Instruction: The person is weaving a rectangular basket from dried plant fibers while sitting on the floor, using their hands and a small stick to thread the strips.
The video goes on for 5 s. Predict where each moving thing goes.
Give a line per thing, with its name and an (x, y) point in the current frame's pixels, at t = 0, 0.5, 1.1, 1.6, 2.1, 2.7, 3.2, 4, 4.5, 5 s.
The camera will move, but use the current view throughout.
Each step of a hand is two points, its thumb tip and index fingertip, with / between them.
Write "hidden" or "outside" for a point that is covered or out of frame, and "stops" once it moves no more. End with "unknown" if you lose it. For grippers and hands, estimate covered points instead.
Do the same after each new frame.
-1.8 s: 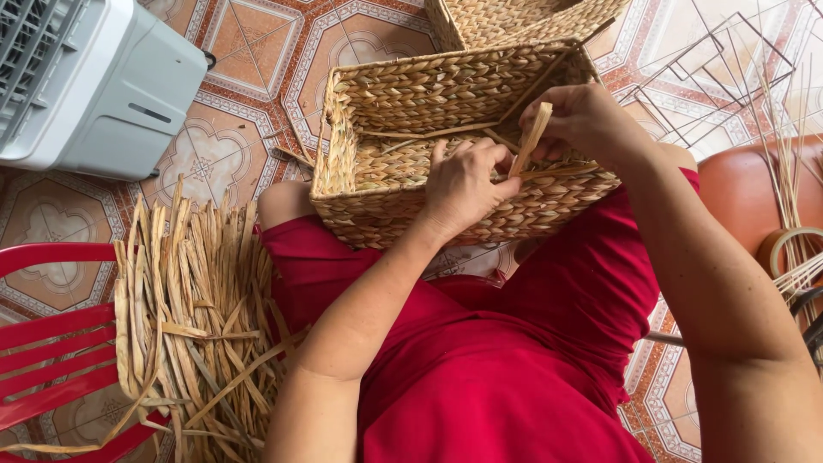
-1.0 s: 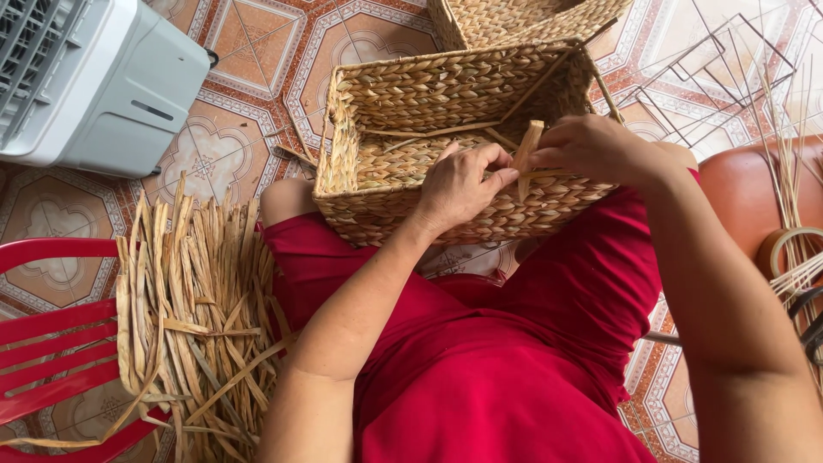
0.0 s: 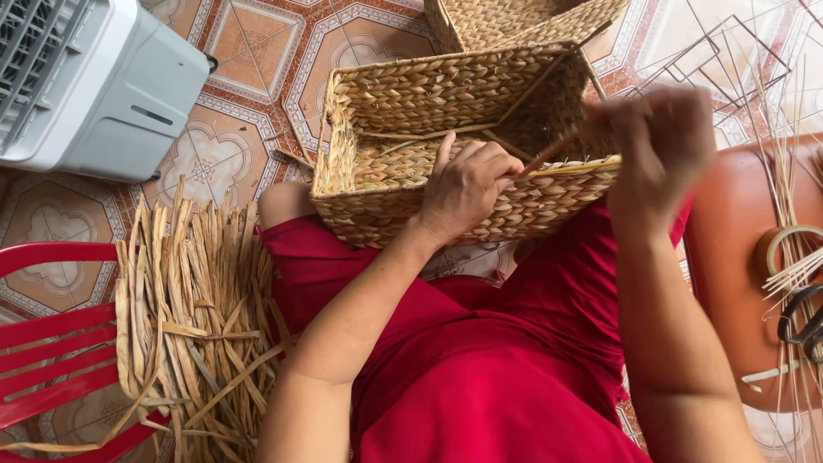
short dried fiber strip: (556, 149) (548, 127) (542, 152) (537, 146) (536, 152) (563, 207) (572, 215) (547, 123) (538, 143) (531, 155)
left hand: (515, 182)/(517, 172) (528, 173)/(520, 167) (532, 187)/(520, 162) (530, 173)/(520, 170) (531, 164)/(516, 170) (527, 159)/(513, 174) (525, 170)/(517, 169) (530, 183)/(520, 169) (532, 184)/(515, 158) (534, 169)/(517, 162)
right hand: (627, 102)/(643, 108) (564, 84)/(566, 74) (546, 146)/(537, 136) (536, 159)/(539, 145) (552, 180)/(556, 166) (583, 223)/(584, 213) (562, 215)/(560, 205) (552, 108)/(545, 93) (543, 126)/(536, 117) (553, 156)/(546, 142)

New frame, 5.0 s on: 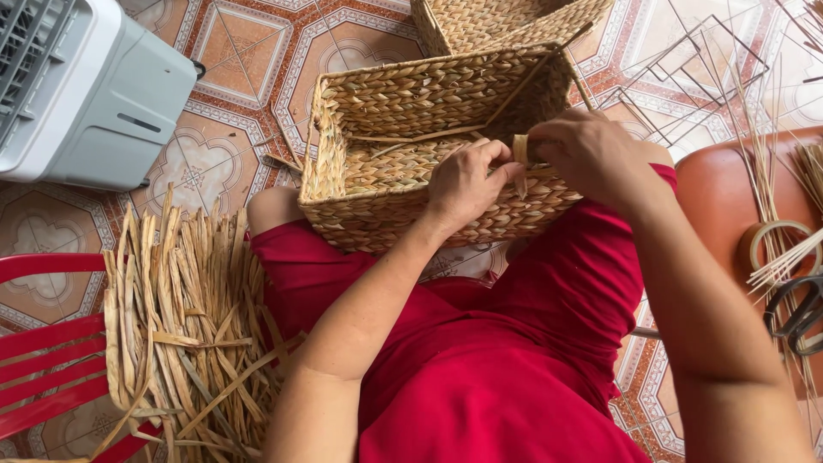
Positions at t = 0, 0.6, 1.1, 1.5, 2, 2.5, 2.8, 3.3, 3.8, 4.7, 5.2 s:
short dried fiber strip: (519, 157) (573, 188) (534, 128) (540, 140) (540, 154) (537, 156) (540, 169) (544, 162) (560, 188) (553, 152) (546, 158)
left hand: (522, 171)/(506, 164) (526, 168)/(513, 162) (532, 181)/(518, 169) (532, 172)/(526, 167) (537, 187)/(521, 170) (533, 187)/(521, 157) (529, 187)/(522, 165) (537, 172)/(527, 169) (533, 178)/(530, 169) (552, 173)/(540, 164) (556, 184)/(533, 162)
right hand: (541, 158)/(534, 144) (592, 202)/(603, 199) (545, 95)/(560, 85) (551, 123)/(543, 111) (549, 144)/(548, 132) (542, 157)/(539, 146) (548, 167)/(544, 156) (544, 193)/(546, 180) (589, 204)/(597, 200) (561, 140)/(553, 130) (563, 152)/(558, 136)

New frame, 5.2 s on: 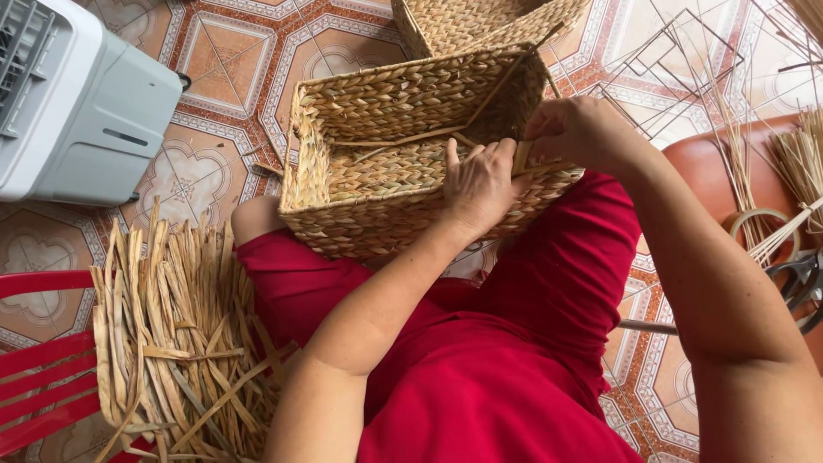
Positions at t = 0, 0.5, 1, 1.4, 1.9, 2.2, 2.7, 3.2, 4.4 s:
rectangular woven basket with unfinished rim: (431, 148) (434, 148) (430, 150) (426, 148) (423, 149) (419, 152) (419, 160) (415, 161) (430, 156)
short dried fiber strip: (522, 156) (531, 162) (527, 160) (533, 169) (529, 165) (528, 144) (518, 142) (514, 139) (543, 186)
left hand: (533, 181)/(509, 160) (524, 166)/(517, 164) (521, 161)/(510, 170) (515, 175)/(514, 166) (507, 167)/(519, 160) (523, 171)/(513, 160) (525, 158)/(509, 166) (519, 156)/(504, 165) (490, 133)/(494, 107)
right hand: (538, 149)/(533, 133) (542, 167)/(539, 157) (541, 180)/(539, 175) (549, 179)/(553, 178) (537, 163)/(540, 162) (533, 124)/(538, 120) (607, 183)/(605, 176) (632, 197)/(630, 186) (628, 171)/(626, 159)

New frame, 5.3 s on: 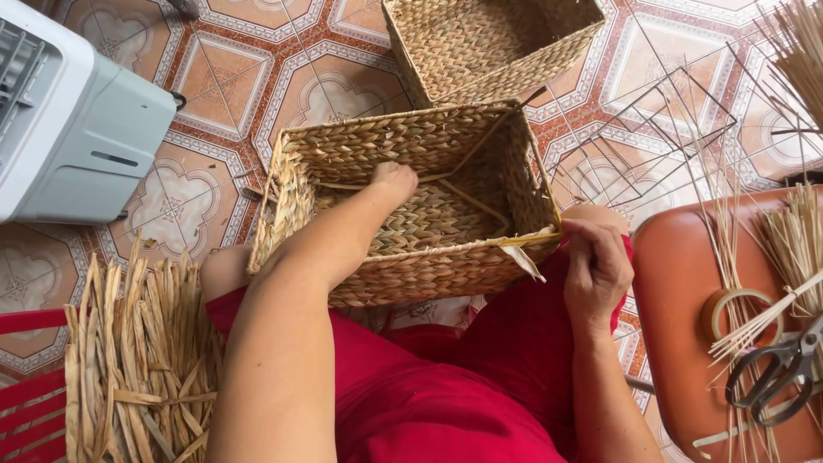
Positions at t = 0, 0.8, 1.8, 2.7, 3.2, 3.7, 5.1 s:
rectangular woven basket with unfinished rim: (409, 201) (409, 201) (409, 201) (394, 233) (381, 261) (388, 238) (390, 238)
long dried fiber strip: (418, 180) (347, 209) (473, 345) (513, 324) (541, 316) (677, 443) (634, 308)
left hand: (408, 183)/(408, 178) (375, 96)/(404, 103) (363, 413)/(367, 426) (316, 268)/(319, 260) (378, 288)/(388, 261) (481, 262)/(486, 254) (488, 263)/(483, 256)
right hand: (578, 231)/(570, 223) (609, 257)/(605, 246) (649, 239)/(623, 241) (559, 281)/(542, 279) (610, 268)/(589, 268) (724, 319)/(720, 307) (505, 273)/(505, 270)

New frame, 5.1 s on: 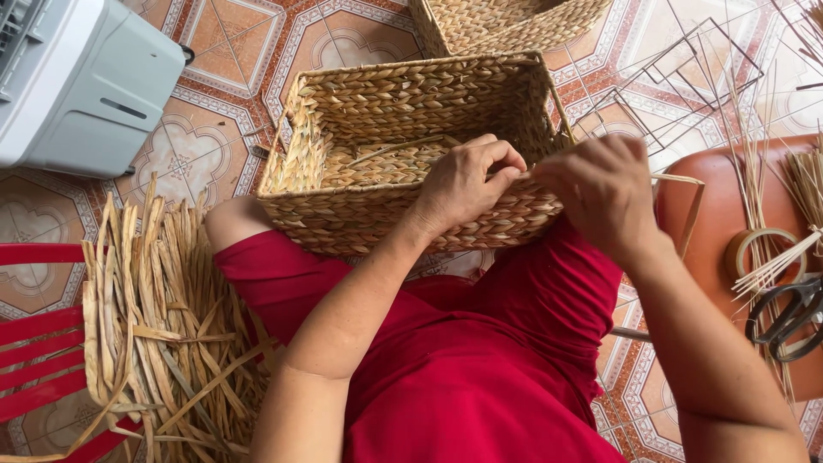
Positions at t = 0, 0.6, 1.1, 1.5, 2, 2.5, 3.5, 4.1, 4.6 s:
long dried fiber strip: (675, 179) (623, 181) (601, 20) (554, 30) (598, 37) (569, 72) (553, 40) (526, 54) (511, 65)
right hand: (537, 177)/(537, 173) (613, 185)/(614, 170) (626, 18)/(598, 0) outside outside (565, 52)/(560, 67) (537, 78)/(521, 73) (521, 117)/(515, 115) (519, 138)/(510, 131)

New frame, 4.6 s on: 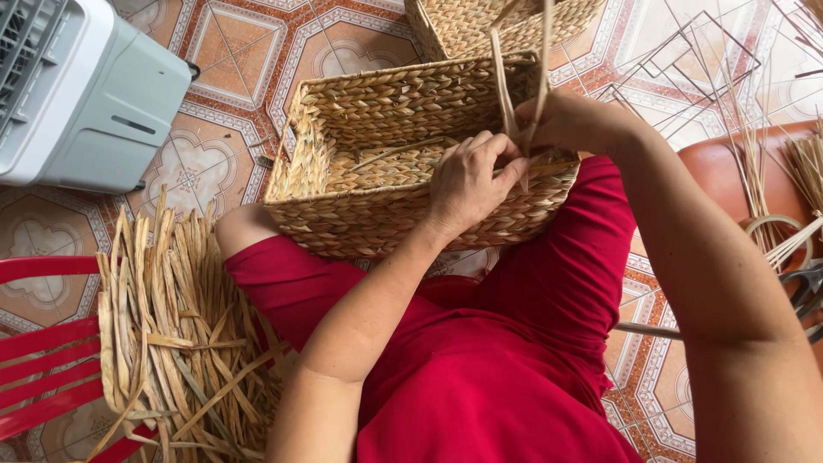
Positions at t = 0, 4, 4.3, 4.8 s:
long dried fiber strip: (504, 71) (584, 48) (571, 62) (566, 64)
left hand: (530, 169)/(510, 161) (546, 160)/(527, 167) (543, 165)/(530, 167) (534, 191)/(523, 174)

